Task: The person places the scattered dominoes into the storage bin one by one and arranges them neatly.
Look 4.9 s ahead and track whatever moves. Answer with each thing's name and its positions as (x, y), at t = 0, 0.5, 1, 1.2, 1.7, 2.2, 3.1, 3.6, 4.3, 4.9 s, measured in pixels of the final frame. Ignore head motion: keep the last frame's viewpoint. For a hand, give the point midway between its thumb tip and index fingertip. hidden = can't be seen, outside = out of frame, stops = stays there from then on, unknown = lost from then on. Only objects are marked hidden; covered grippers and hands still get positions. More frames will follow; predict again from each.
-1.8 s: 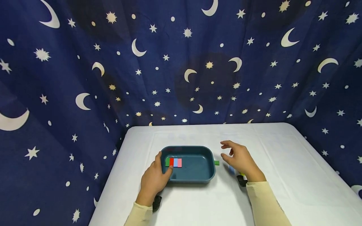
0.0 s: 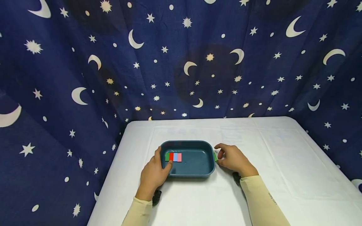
green domino: (215, 157) (215, 157) (215, 158) (215, 159) (216, 159) (217, 159) (220, 154) (221, 150) (215, 143) (201, 135)
right hand: (222, 155) (220, 155) (220, 157) (221, 157) (222, 158) (222, 157) (225, 152) (226, 149) (221, 141) (206, 134)

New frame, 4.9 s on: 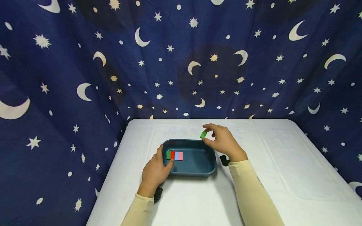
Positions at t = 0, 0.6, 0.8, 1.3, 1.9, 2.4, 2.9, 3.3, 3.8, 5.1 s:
green domino: (204, 134) (186, 136) (182, 139) (176, 148) (184, 154) (185, 156) stops
right hand: (209, 133) (191, 136) (187, 139) (181, 148) (188, 152) (189, 155) (189, 155) (188, 155) (188, 155) (199, 147)

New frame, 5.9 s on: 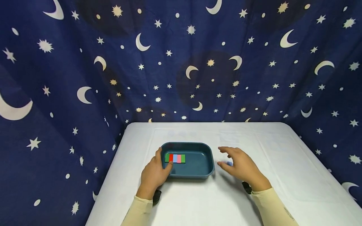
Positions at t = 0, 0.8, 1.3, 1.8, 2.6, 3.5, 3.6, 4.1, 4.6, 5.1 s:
light blue domino: (230, 164) (230, 164) (230, 164) (230, 166) (229, 167) (229, 167) (229, 166) (229, 166) (229, 166) (220, 151)
right hand: (225, 157) (234, 164) (235, 165) (235, 166) (235, 166) (235, 167) (234, 166) (234, 166) (233, 165) (225, 150)

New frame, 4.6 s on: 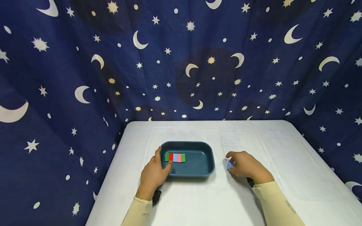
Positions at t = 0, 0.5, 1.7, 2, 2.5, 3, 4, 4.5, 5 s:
light blue domino: (230, 166) (221, 151) (184, 146) (183, 150) (187, 157) stops
right hand: (234, 165) (226, 150) (188, 146) (187, 151) (191, 156) (191, 155) (189, 154) (188, 155) (194, 149)

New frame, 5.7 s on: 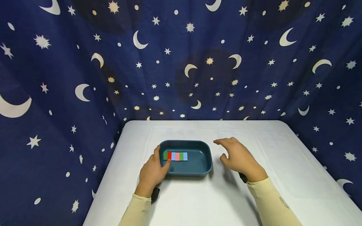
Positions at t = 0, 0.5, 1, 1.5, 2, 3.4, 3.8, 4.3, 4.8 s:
right hand: (225, 148) (238, 160) (243, 162) (245, 162) stops

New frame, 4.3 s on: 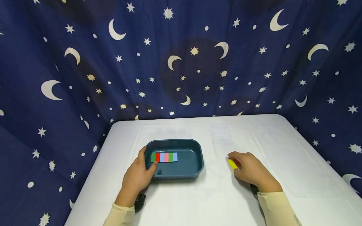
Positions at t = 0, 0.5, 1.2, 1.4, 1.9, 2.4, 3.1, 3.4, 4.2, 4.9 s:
yellow domino: (232, 164) (231, 164) (230, 163) (230, 163) (228, 161) (227, 160) (227, 160) (226, 160) (224, 158) (210, 145)
right hand: (239, 164) (237, 163) (236, 162) (236, 162) (234, 161) (232, 160) (233, 160) (231, 159) (229, 157) (215, 143)

